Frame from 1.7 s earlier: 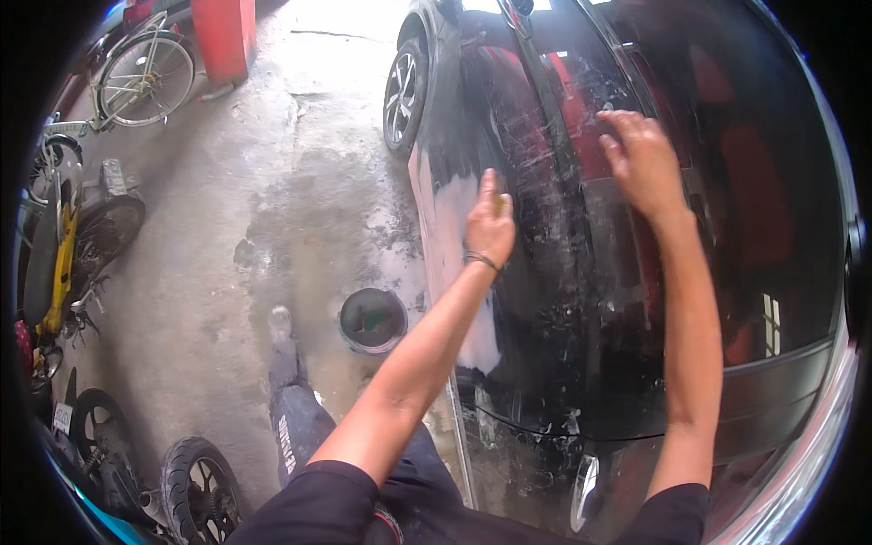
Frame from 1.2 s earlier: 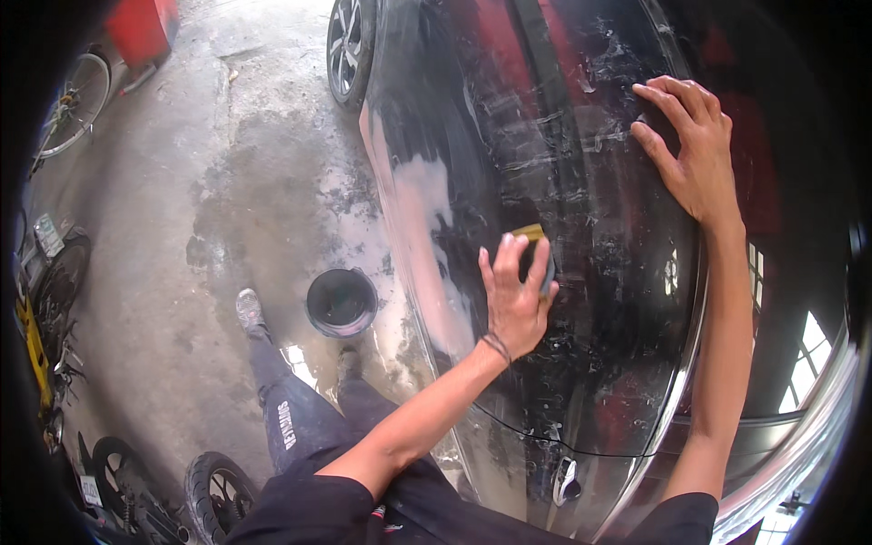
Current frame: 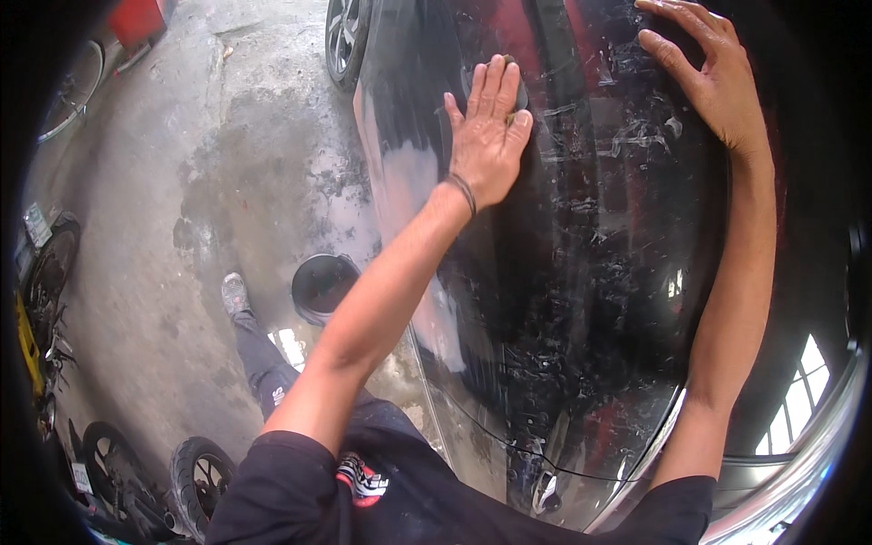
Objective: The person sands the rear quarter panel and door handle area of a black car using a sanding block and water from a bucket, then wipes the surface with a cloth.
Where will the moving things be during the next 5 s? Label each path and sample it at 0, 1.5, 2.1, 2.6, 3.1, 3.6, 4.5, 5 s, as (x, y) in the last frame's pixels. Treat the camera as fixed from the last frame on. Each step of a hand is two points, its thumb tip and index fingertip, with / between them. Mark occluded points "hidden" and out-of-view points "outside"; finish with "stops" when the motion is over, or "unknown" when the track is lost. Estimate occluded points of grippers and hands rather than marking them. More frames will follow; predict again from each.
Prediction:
yellow sanding block wrapped in grey sandpaper: (510, 89) (594, 229) (565, 150) (513, 105) (467, 72) (471, 65) (538, 17) (544, 27)
left hand: (530, 137)/(516, 82) (611, 276)/(598, 201) (581, 188)/(570, 124) (530, 138)/(515, 81) (488, 92)/(465, 49) (491, 92)/(474, 51) (559, 47)/(530, 4) (558, 53)/(542, 11)

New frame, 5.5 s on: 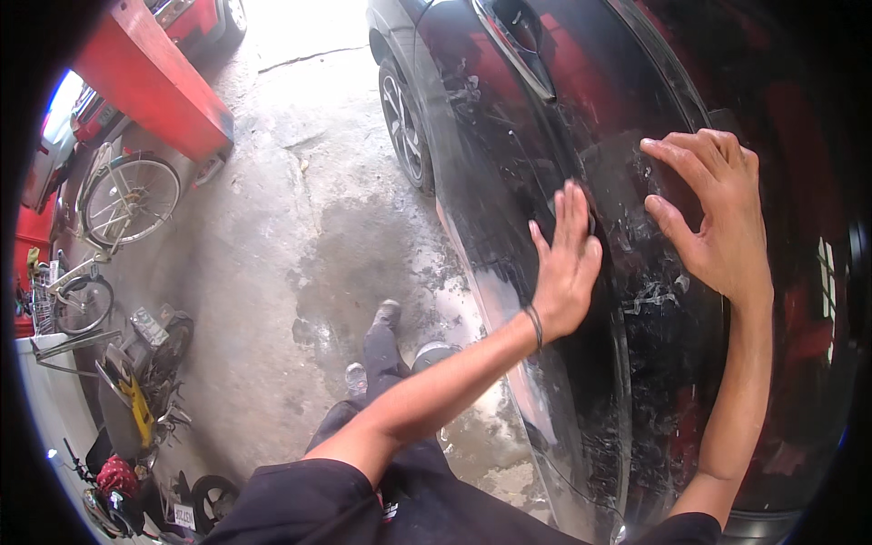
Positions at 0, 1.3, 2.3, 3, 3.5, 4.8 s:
yellow sanding block wrapped in grey sandpaper: (582, 218) (485, 138) (447, 68) (445, 71) (444, 73) (442, 88)
left hand: (594, 243)/(573, 188) (514, 154)/(486, 118) (460, 65)/(436, 55) unknown
right hand: (668, 200)/(659, 149) (567, 17)/outside (571, 14)/outside (573, 19)/outside (577, 17)/outside (581, 12)/outside

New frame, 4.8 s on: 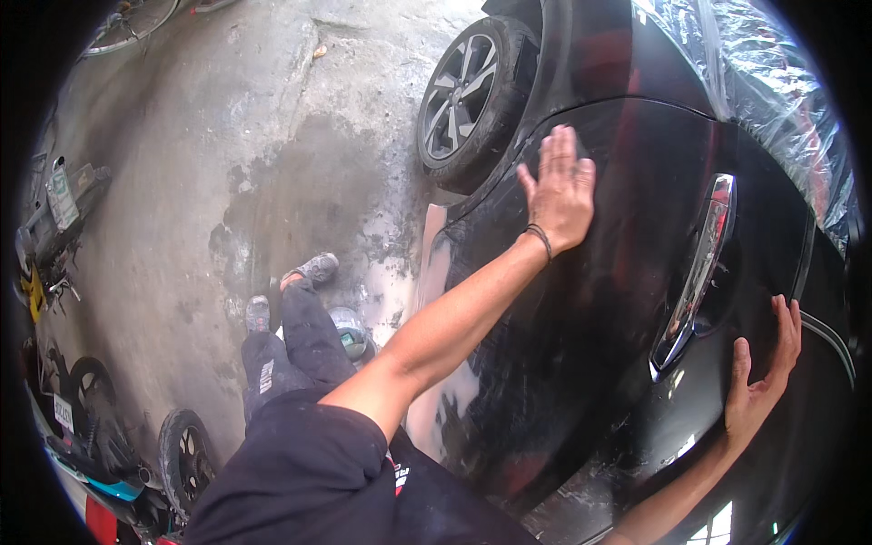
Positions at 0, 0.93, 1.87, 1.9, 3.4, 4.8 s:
yellow sanding block wrapped in grey sandpaper: (568, 157) (538, 158) (483, 235) (491, 221) (454, 292) (519, 293)
left hand: (587, 164)/(558, 132) (549, 164)/(531, 139) (497, 221)/(480, 201) (502, 215)/(483, 194) (457, 283)/(446, 272) (527, 313)/(530, 266)

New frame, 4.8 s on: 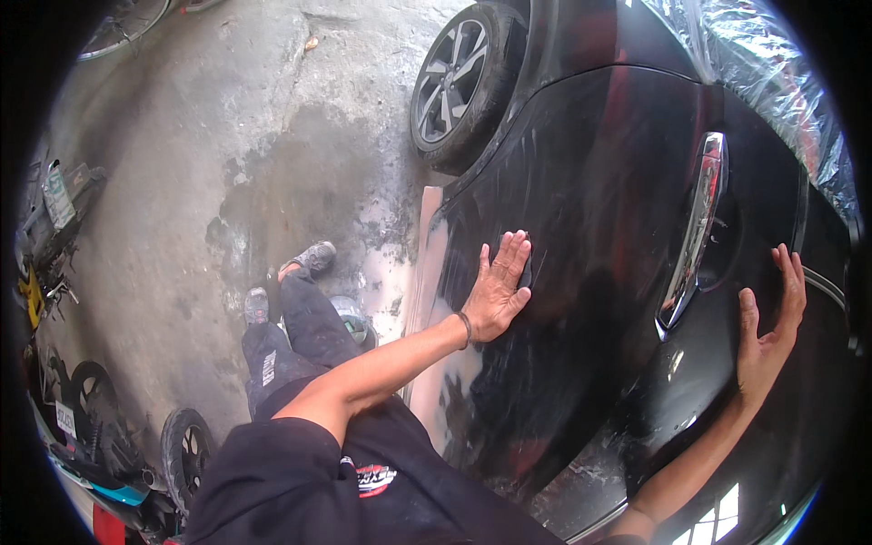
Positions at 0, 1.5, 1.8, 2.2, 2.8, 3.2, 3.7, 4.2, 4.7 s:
yellow sanding block wrapped in grey sandpaper: (518, 262) hidden (609, 125) (608, 95) (676, 101) (652, 102) (510, 241) (336, 234) (363, 327)
right hand: (753, 291)/(783, 251) (739, 279)/(763, 236) (737, 285)/(762, 242) (738, 284)/(767, 241) (740, 290)/(772, 243) (738, 299)/(774, 252) (691, 316)/(729, 259) (326, 261)/(350, 243) (347, 330)/(372, 329)

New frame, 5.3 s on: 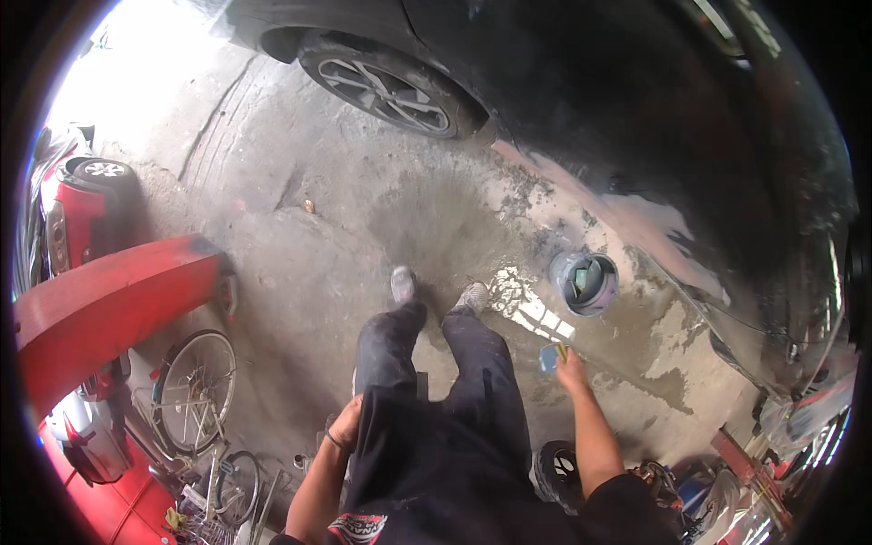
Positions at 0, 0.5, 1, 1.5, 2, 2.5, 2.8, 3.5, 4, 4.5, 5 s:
yellow sanding block wrapped in grey sandpaper: (553, 356) (588, 283) (591, 277) (545, 264) (538, 256) (503, 142) (481, 55) (451, 15) outside outside outside
left hand: (376, 399)/(385, 404) (437, 291)/(442, 290) (435, 323)/(438, 317) (462, 309)/(472, 302) (603, 284)/(602, 276) (489, 239)/(482, 231) (496, 227)/(493, 218) (490, 215)/(485, 205) (468, 265)/(471, 269) (409, 293)/(422, 305) (440, 276)/(453, 286)
right hand: (556, 359)/(564, 348) (584, 281)/(591, 282) (581, 272)/(580, 282) (538, 261)/(538, 267) (539, 264)/(540, 263) (517, 148)/(490, 125) (486, 72)/(454, 46) (447, 32)/(422, 4) (441, 14)/outside (430, 1)/outside outside

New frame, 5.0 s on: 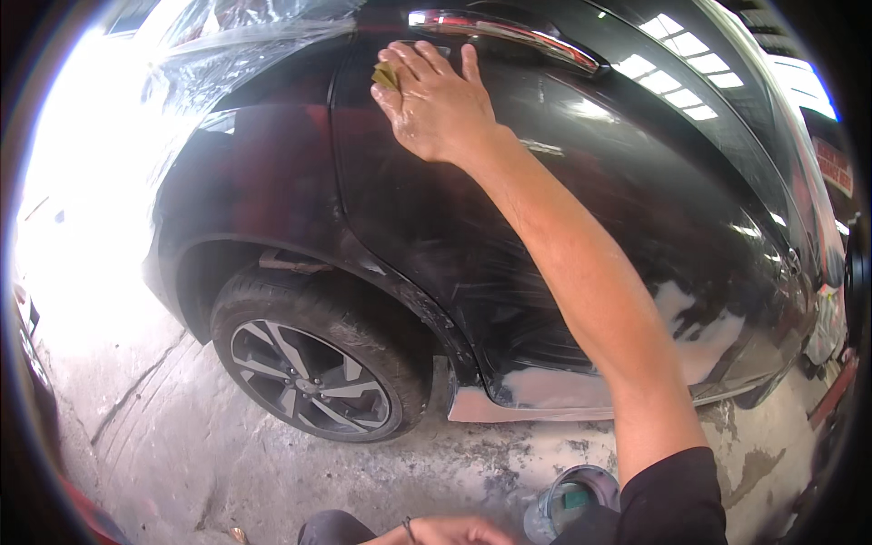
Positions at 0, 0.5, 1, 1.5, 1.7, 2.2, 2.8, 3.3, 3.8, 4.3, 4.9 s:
yellow sanding block wrapped in grey sandpaper: (401, 74) (432, 82) (498, 145) (501, 210) (508, 283) (448, 271) (401, 242) (429, 269) (492, 327) (500, 383) (481, 342)
left hand: outside (485, 522)/(487, 515) (476, 524)/(474, 519) (464, 523)/(457, 515) (474, 525)/(465, 517) (484, 530)/(474, 521) (492, 523)/(481, 514) (491, 530)/(474, 522) outside/(472, 537) outside outside
right hand: (392, 94)/(395, 55) (422, 101)/(431, 60) (483, 162)/(497, 112) (481, 243)/(486, 192) (498, 309)/(500, 268) (463, 299)/(426, 262) (421, 273)/(373, 243) (442, 293)/(407, 260) (496, 359)/(463, 336) (510, 399)/(482, 382) (501, 354)/(464, 355)

